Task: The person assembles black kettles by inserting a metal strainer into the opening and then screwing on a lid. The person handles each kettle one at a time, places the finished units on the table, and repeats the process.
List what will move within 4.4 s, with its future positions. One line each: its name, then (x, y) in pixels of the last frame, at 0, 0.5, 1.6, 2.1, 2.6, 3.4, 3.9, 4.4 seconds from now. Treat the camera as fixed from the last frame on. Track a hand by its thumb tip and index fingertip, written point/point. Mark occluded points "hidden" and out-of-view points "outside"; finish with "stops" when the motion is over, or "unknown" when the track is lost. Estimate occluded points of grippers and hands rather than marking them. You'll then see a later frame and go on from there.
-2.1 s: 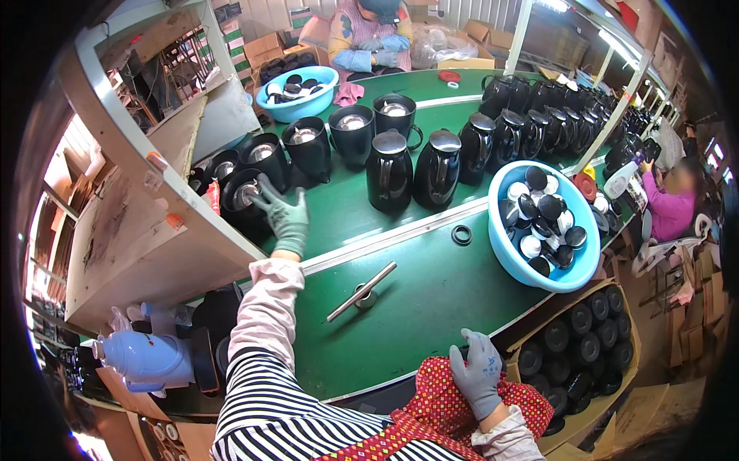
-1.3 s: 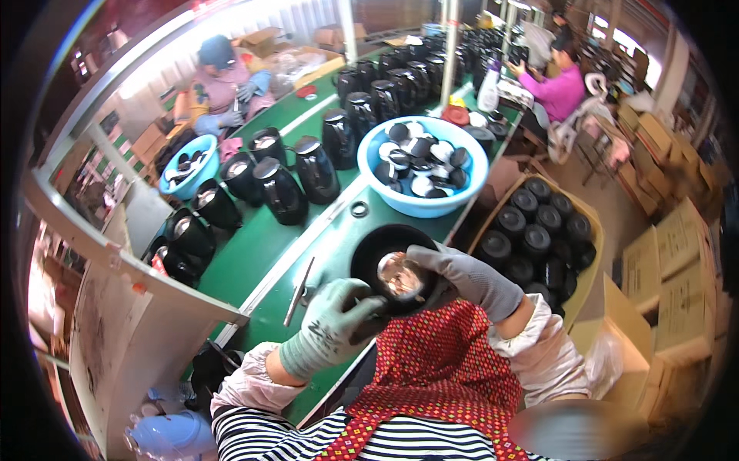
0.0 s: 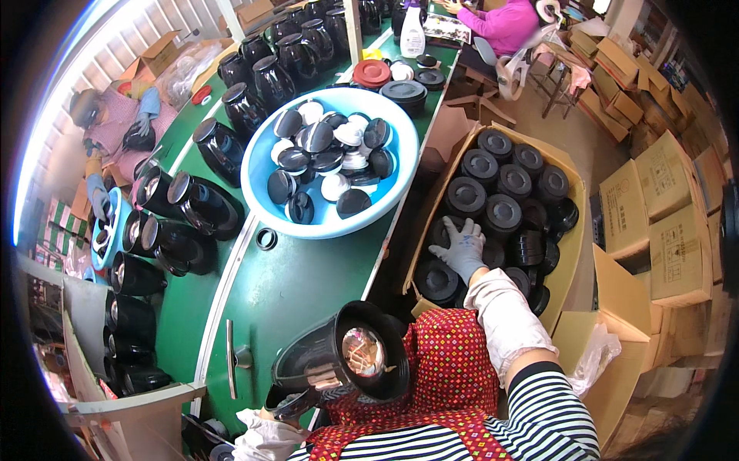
black kettle body: (337, 357) (340, 389) outside (373, 456) (374, 431) (370, 422) (348, 457) (351, 421)
round black base cap: (448, 234) (409, 369) (457, 457) (463, 433) (452, 407) (448, 407) outside (433, 420)
left hand: (332, 374)/(338, 342) (345, 370)/(369, 338) (314, 424)/(292, 385) (333, 424)/(311, 389) (333, 406)/(321, 378) (308, 384)/(307, 362) (363, 410)/(395, 395) (306, 380)/(302, 358)
right hand: (431, 247)/(447, 216) (411, 418)/(407, 322) (453, 458)/(423, 385) (427, 439)/(414, 370) (427, 392)/(412, 349) (424, 391)/(414, 355) outside (422, 426)/(425, 382)

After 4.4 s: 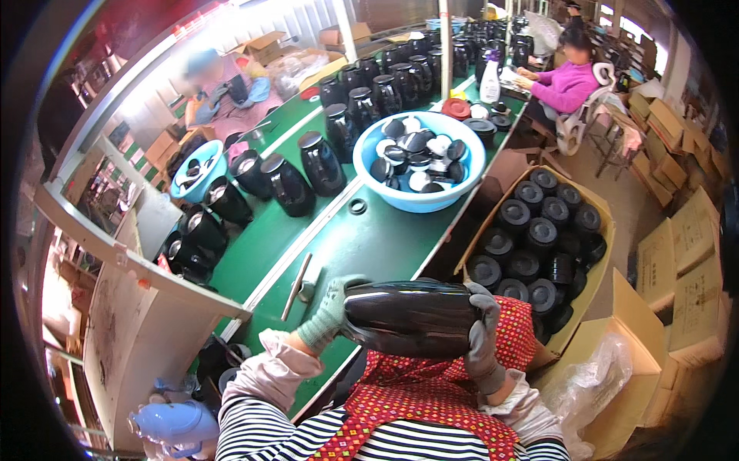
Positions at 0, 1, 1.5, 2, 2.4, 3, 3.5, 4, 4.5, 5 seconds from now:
black kettle body: (406, 319) (417, 325) (417, 323) (471, 337) (452, 336) (461, 307) stops
round black base cap: (473, 319) hidden hidden (485, 291) (455, 306) (468, 279) stops
metal T-handle wrench: (299, 287) (299, 287) (299, 287) (299, 287) (297, 288) (477, 247) (471, 258) (465, 269) (459, 275) (463, 269)
left hand: (368, 304)/(371, 286) (406, 368)/(427, 325) (405, 366)/(419, 330) (361, 332)/(365, 298) (293, 303)/(285, 284) (454, 269)/(468, 250) (487, 301)/(508, 273) (458, 301)/(459, 252) (424, 310)/(439, 285) (442, 294)/(455, 274)
right hand: (461, 334)/(470, 295) (440, 356)/(428, 332) (482, 308)/(479, 260) (503, 287)/(498, 288) (468, 288)/(468, 309) (463, 261)/(465, 258) (458, 298)/(458, 276) (457, 289)/(462, 283) (462, 297)/(473, 293) (474, 291)/(473, 281)

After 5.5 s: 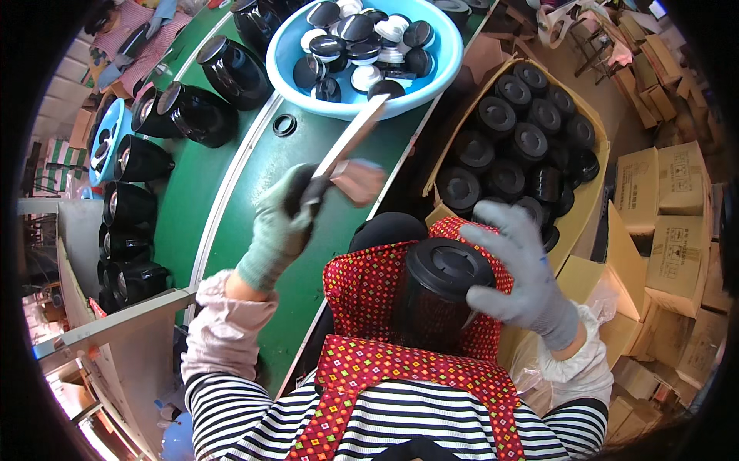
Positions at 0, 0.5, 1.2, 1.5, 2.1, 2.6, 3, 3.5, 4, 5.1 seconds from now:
black kettle body: (436, 305) (436, 305) (283, 208) (288, 210) (274, 220) (294, 234) (293, 233) (292, 231) (294, 231) (288, 228)
round black base cap: (448, 266) (450, 250) hidden hidden hidden hidden hidden hidden hidden hidden
metal T-handle wrench: (343, 159) (237, 259) (233, 266) stops
black and white kettle lid: (387, 90) (387, 90) (382, 92) (367, 100) (334, 120) (364, 211) (363, 214) (355, 220) (368, 209) (352, 230)
left hand: (323, 192)/(322, 174) (240, 280)/(213, 266) (286, 255)/(275, 238) (296, 256)/(285, 242) (306, 249)/(292, 237) (358, 257)/(344, 242) (362, 253)/(346, 240) (364, 253)/(349, 234) (367, 252)/(349, 234) (350, 260)/(346, 230)
right hand: (469, 297)/(472, 231) (459, 298)/(461, 249) (370, 101)/(377, 80) (379, 105)/(395, 82) (336, 130)/(337, 92) (369, 228)/(374, 167) (403, 222)/(351, 209) (383, 248)/(346, 182) (366, 227)/(392, 157) (394, 243)/(356, 238)

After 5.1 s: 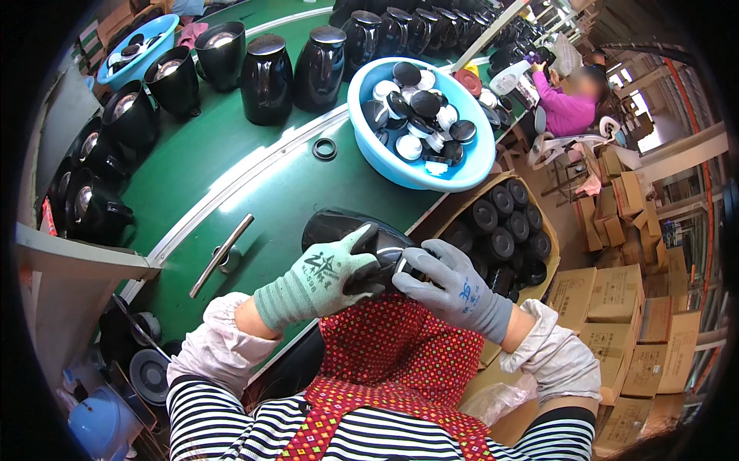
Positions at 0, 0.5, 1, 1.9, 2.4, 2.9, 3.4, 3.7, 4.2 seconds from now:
black kettle body: (350, 244) (352, 247) (360, 246) (346, 250) (302, 191) (217, 110) stops
black kettle body: (97, 212) (97, 212) (97, 212) (97, 212) (97, 212) (97, 212) (88, 207) (162, 188) (464, 332)
black and white kettle lid: (410, 267) (414, 257) (424, 266) (406, 253) (294, 139) (208, 75) (211, 70) stops
left hand: (369, 294)/(376, 266) (373, 285)/(377, 259) (386, 295)/(388, 269) (381, 290)/(383, 268) (292, 222)/(282, 197) (226, 119)/(211, 111) (119, 183)/(88, 190) (196, 213)/(175, 185) (327, 291)/(317, 236)
right hand: (414, 291)/(400, 276) (403, 282)/(425, 229) (423, 264)/(450, 214) (391, 269)/(395, 223) (390, 230)/(400, 197) (352, 277)/(357, 259) (344, 277)/(348, 258) (355, 274)/(358, 243) (465, 341)/(453, 310)

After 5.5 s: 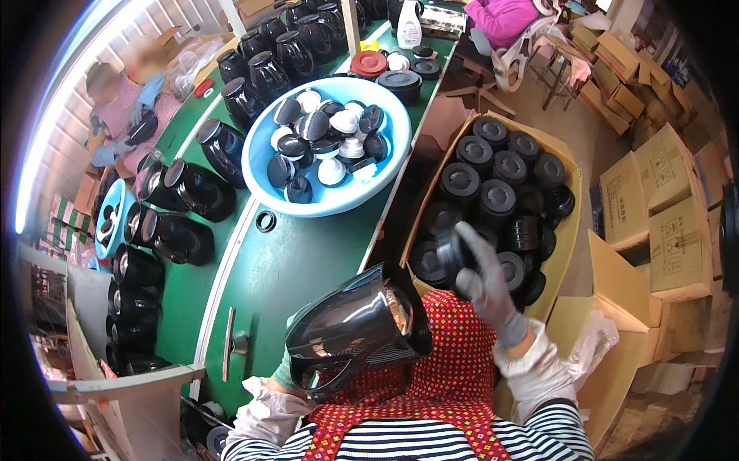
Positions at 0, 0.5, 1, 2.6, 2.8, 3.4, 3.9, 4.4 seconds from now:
black kettle body: (356, 328) (316, 430) (348, 428) (353, 419) (380, 406) (360, 400) (352, 428) (364, 390)
round black base cap: (455, 260) (402, 396) (438, 375) (423, 424) (446, 368) (438, 374) (409, 440) (437, 375)
left hand: (328, 347)/(330, 318) (323, 381)/(352, 346) (308, 387)/(296, 369) (318, 369)/(326, 339) (332, 373)/(324, 352) (308, 360)/(297, 334) (359, 371)/(381, 350) (298, 340)/(303, 333)
right hand: (457, 281)/(461, 228) (416, 436)/(406, 341) (438, 342)/(398, 334) (431, 451)/(408, 357) (437, 325)/(401, 314) (435, 344)/(408, 310) outside/(368, 431) (450, 357)/(420, 326)

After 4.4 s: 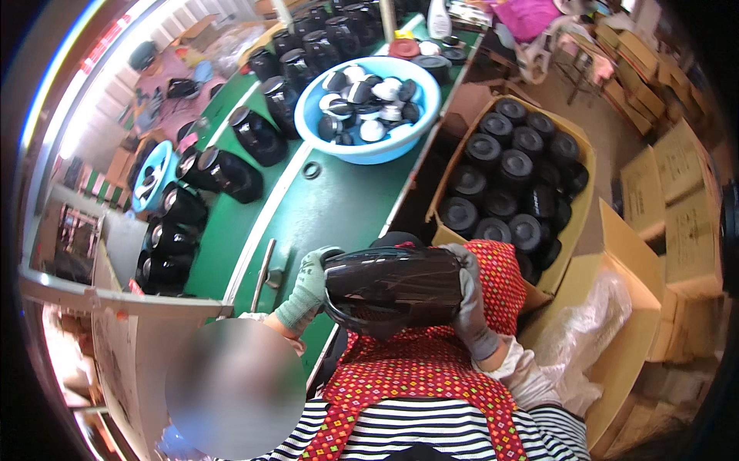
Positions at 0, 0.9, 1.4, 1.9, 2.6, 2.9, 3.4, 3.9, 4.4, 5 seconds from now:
black kettle body: (393, 290) (402, 286) (435, 278) (430, 299) (435, 246) stops
round black base cap: hidden hidden (430, 220) (432, 263) hidden hidden hidden hidden hidden hidden
round black base cap: (458, 286) (440, 242) (430, 220) (432, 261) (435, 239) stops
metal T-handle wrench: (267, 277) (267, 277) (267, 277) (270, 272) (432, 206) (439, 213) (433, 213) (427, 225) (439, 210) (439, 211)
left hand: (335, 260)/(340, 255) (401, 332)/(412, 284) (425, 357)/(450, 351) (271, 289)/(257, 264) (404, 219)/(413, 175) (429, 229)/(427, 192) (420, 231)/(428, 202) (418, 235)/(419, 221) (410, 232)/(424, 212) (420, 241)/(434, 202)
right hand: (470, 268)/(444, 247) (430, 320)/(416, 294) (454, 207)/(441, 221) (451, 257)/(452, 262) (426, 222)/(430, 216) (440, 223)/(459, 227) (432, 228)/(445, 224) (429, 239)/(432, 220) (458, 229)/(449, 209) (432, 219)/(437, 220)

